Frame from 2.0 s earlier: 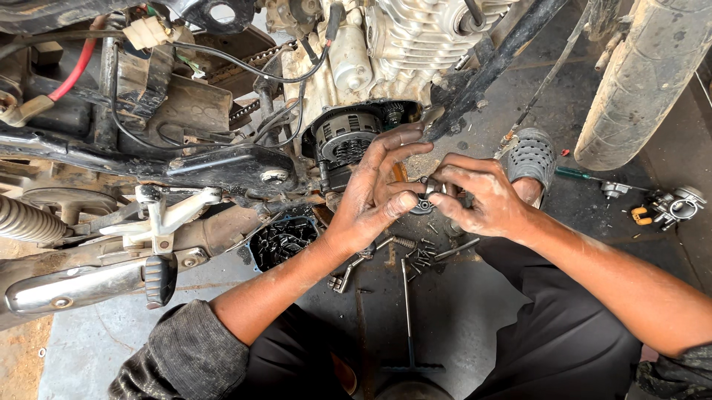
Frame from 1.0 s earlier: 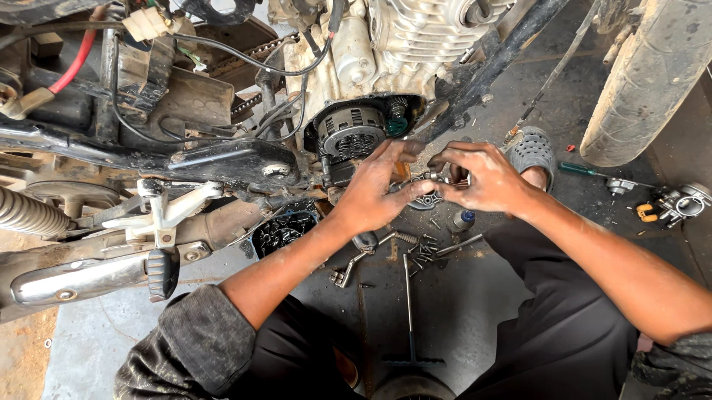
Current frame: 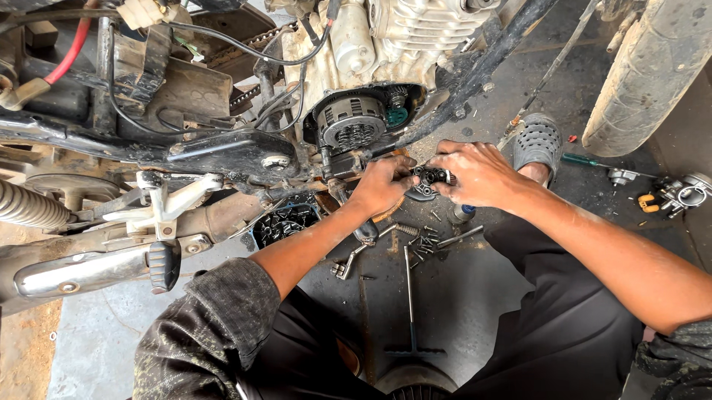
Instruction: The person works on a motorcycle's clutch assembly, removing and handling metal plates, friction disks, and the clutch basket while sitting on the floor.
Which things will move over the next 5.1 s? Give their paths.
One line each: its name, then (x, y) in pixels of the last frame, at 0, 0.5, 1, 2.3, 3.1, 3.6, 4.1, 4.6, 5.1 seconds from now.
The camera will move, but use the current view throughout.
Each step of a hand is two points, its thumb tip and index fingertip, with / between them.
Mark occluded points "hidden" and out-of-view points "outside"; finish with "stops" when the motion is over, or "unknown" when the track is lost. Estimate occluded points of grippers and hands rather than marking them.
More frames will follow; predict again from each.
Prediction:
round metal clutch lifter plate: (422, 189) (427, 183) (421, 169) (422, 157) (423, 159) (421, 161) (414, 168) (414, 159) (409, 161)
small metal bearing: (424, 174) (427, 179) (421, 169) (421, 159) hidden hidden hidden hidden hidden
right hand: (437, 188)/(433, 165) (435, 187)/(434, 153) (433, 176)/(430, 157) (430, 175)/(425, 150) (429, 173)/(431, 148) (430, 171)/(433, 150) (429, 171)/(429, 157) (437, 175)/(442, 164) (426, 163)/(430, 148)

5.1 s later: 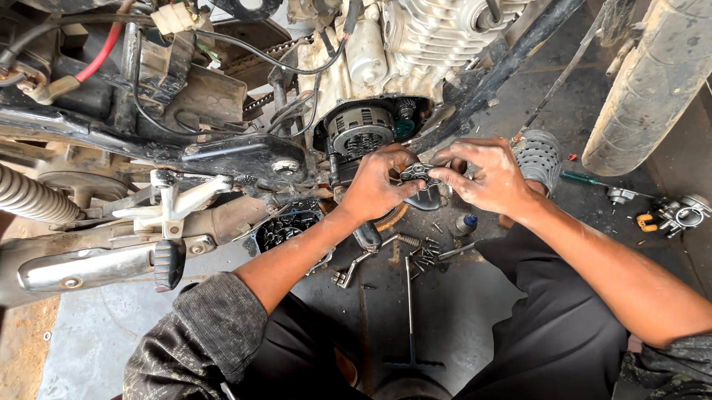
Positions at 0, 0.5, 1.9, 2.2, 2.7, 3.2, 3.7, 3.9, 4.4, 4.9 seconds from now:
round metal clutch lifter plate: (417, 172) (418, 160) (416, 179) (397, 140) (403, 148) stops
left hand: (423, 186)/(415, 169) (420, 170)/(415, 158) (426, 193)/(421, 170) (404, 150)/(400, 132) (409, 156)/(405, 154) (414, 161)/(412, 154) (411, 158)/(408, 154) (412, 162)/(409, 156) (413, 155)/(411, 149) (414, 155)/(413, 149)
right hand: (434, 175)/(438, 160) (439, 194)/(440, 186) (440, 183)/(422, 169) (459, 202)/(465, 201) (448, 192)/(449, 177) (444, 183)/(446, 132) (450, 195)/(474, 186) (445, 194)/(466, 185) (447, 189)/(473, 188) (453, 182)/(464, 171)

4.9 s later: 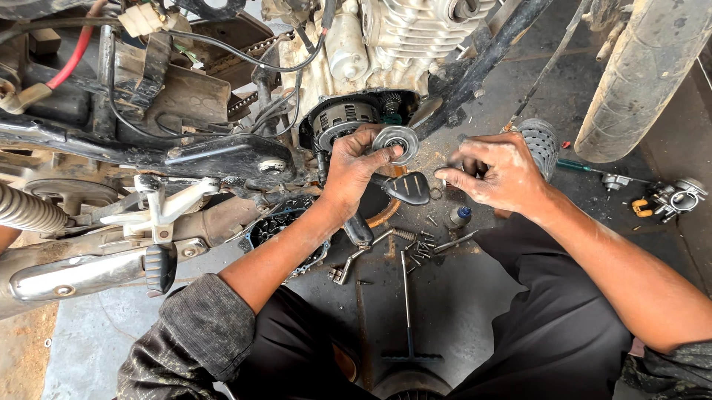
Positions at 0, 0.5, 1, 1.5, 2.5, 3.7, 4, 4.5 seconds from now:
round metal clutch lifter plate: (395, 143) (397, 148) (399, 149) (403, 156) (411, 176) stops
left hand: (401, 151)/(400, 145) (401, 157)/(401, 151) (405, 159)/(403, 150) (409, 165)/(406, 157) (414, 187)/(408, 173) (406, 180)/(401, 165) stops
right hand: (441, 177)/(452, 165) (442, 185)/(474, 185) (440, 189)/(457, 181) (440, 189)/(460, 113) (439, 201)/(427, 169) (433, 196)/(446, 181) (433, 192)/(466, 184) (435, 191)/(466, 185)

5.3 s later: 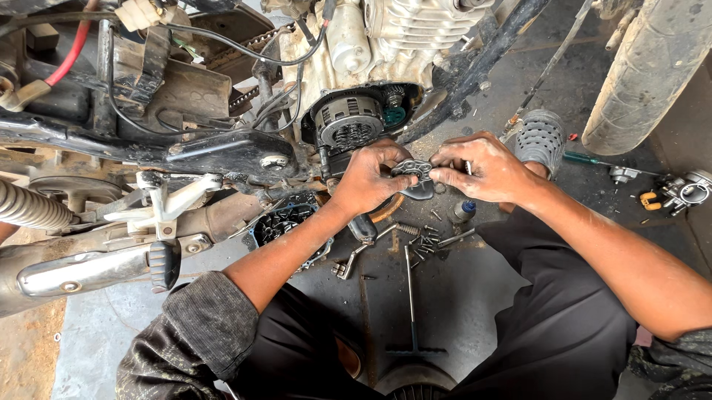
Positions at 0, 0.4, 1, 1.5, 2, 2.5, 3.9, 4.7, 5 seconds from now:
round metal clutch lifter plate: (412, 169) (412, 168) (412, 164) (411, 169) (402, 145) (412, 158) (409, 155) (407, 159) (406, 160)
left hand: (414, 182)/(411, 167) (418, 180)/(412, 165) (417, 176)/(408, 163) (417, 182)/(410, 166) (409, 158)/(403, 145) (417, 169)/(404, 159) (411, 166)/(405, 150) (406, 171)/(401, 155) (407, 174)/(398, 153)
right hand: (432, 177)/(433, 163) (431, 173)/(434, 162) (432, 174)/(435, 159) (428, 173)/(431, 163) (444, 207)/(442, 196) (439, 162)/(439, 147) (442, 181)/(444, 104) (434, 165)/(435, 151) (428, 167)/(431, 149)

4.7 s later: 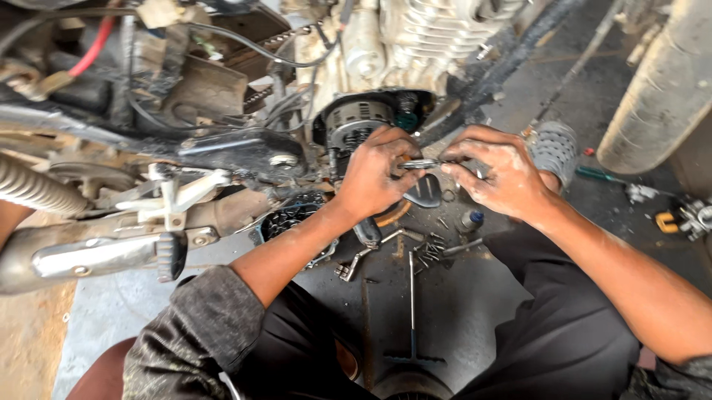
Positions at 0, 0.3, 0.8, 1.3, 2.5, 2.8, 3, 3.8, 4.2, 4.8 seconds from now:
round metal clutch lifter plate: (419, 163) (419, 164) (413, 156) (414, 155) (423, 158) (420, 161) (420, 162) (404, 148) (415, 161) (421, 165)
left hand: (418, 175)/(414, 159) (419, 178)/(411, 157) (419, 172)/(407, 150) (422, 172)/(409, 147) (426, 177)/(415, 152) (425, 177)/(415, 153) (424, 179)/(413, 156) (408, 161)/(398, 147) (420, 173)/(413, 157) (421, 177)/(416, 160)
right hand: (446, 170)/(449, 156) (440, 173)/(444, 155) (438, 158)/(443, 143) (437, 158)/(444, 145) (438, 174)/(449, 160) (443, 165)/(446, 149) (441, 165)/(443, 149) (436, 201)/(432, 194) (452, 172)/(453, 153) (444, 176)/(443, 157)

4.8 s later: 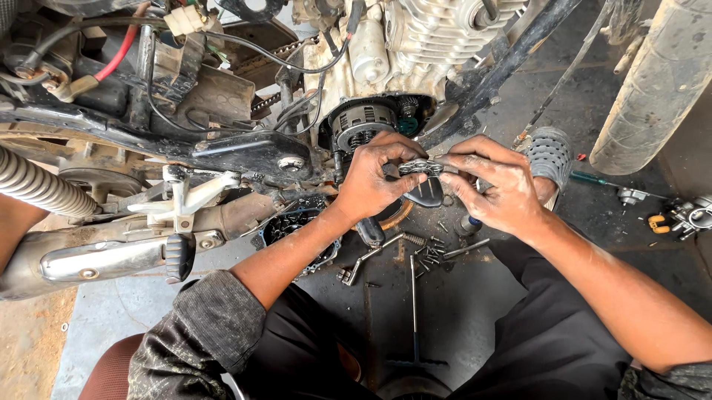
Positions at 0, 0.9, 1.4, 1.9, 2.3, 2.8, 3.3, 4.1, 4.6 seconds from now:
round metal clutch lifter plate: (422, 168) (411, 161) (412, 163) (410, 163) (401, 159) (421, 165) (414, 148) (417, 168) (420, 169)
left hand: (422, 179)/(417, 163) (415, 173)/(410, 159) (418, 174)/(409, 160) (415, 174)/(407, 160) (405, 173)/(395, 158) (425, 178)/(419, 163) (421, 164)/(413, 150) (426, 179)/(418, 163) (425, 180)/(418, 164)
right hand: (444, 178)/(443, 160) (447, 178)/(447, 153) (445, 184)/(438, 154) (441, 192)/(430, 156) (459, 206)/(458, 190) (456, 195)/(450, 159) (462, 238)/(471, 220) (447, 193)/(439, 159) (446, 180)/(452, 158)

